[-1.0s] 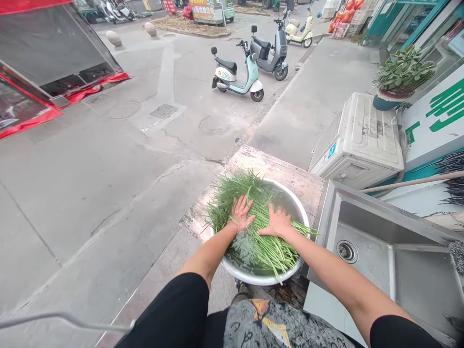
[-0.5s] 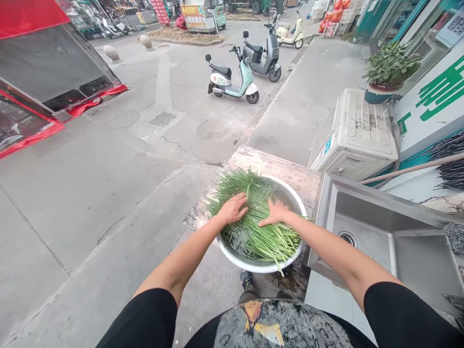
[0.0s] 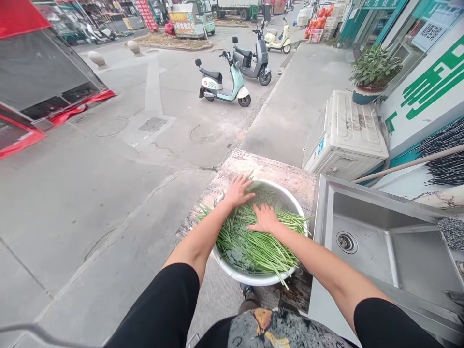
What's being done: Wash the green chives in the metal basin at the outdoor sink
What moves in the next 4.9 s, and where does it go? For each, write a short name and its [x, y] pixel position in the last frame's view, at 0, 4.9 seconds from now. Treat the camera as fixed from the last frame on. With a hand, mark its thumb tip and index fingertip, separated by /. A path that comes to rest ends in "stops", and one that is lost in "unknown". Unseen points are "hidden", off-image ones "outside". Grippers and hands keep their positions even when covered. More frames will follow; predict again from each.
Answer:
bunch of green chives: [254, 237] [249, 227]
left hand: [254, 195]/[250, 183] [241, 231]/[226, 233]
right hand: [246, 228]/[254, 204] [254, 224]/[264, 202]

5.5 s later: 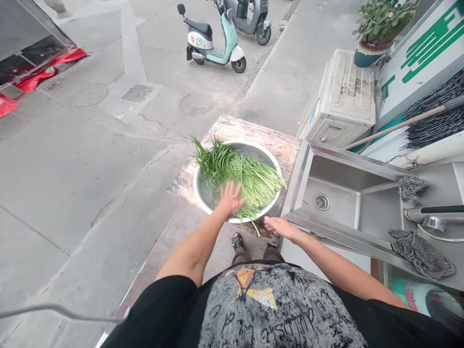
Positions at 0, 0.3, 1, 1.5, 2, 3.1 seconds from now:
bunch of green chives: [239, 178] [241, 178] [237, 181] [235, 180] [235, 182] [260, 182]
round metal basin: [238, 181] [238, 181] [238, 181] [238, 181] [238, 181] [262, 185]
single green chive stalk: [255, 227] [255, 220] [229, 137] hidden hidden hidden
left hand: [247, 198]/[240, 184] [241, 194]/[237, 182] [226, 196]/[229, 189] [236, 193]/[225, 182] [234, 193]/[225, 183] [220, 184]/[221, 181]
right hand: [265, 218]/[265, 229] [254, 224]/[258, 235] [251, 164]/[258, 175] [244, 178]/[255, 168] [245, 180]/[253, 167] [307, 164]/[308, 169]

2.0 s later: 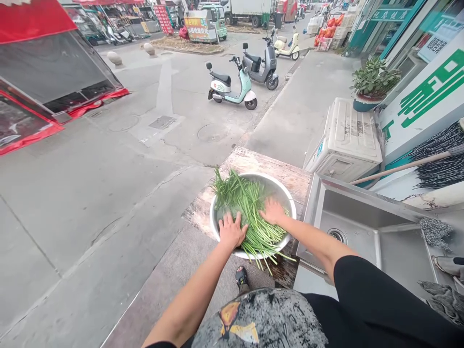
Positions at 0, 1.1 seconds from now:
bunch of green chives: [248, 213] [275, 216]
round metal basin: [253, 215] [277, 220]
left hand: [248, 225]/[238, 214] [236, 217]/[237, 213]
right hand: [258, 212]/[266, 198] [321, 200]/[321, 205]

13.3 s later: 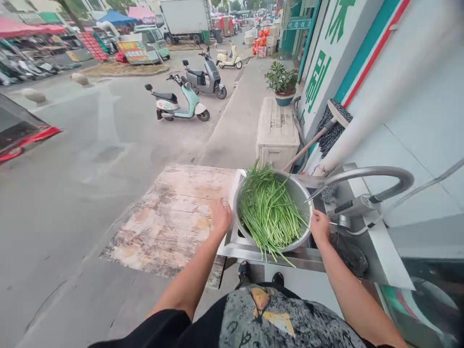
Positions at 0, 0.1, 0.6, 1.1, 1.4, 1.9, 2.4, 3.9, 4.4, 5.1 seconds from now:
left hand: [229, 204]/[225, 198] [230, 207]/[227, 202] [240, 209]/[237, 209] [241, 212]/[237, 212] [240, 216]/[236, 215] [241, 216]/[237, 214] [249, 223]/[250, 222] [254, 228]/[255, 230] unknown

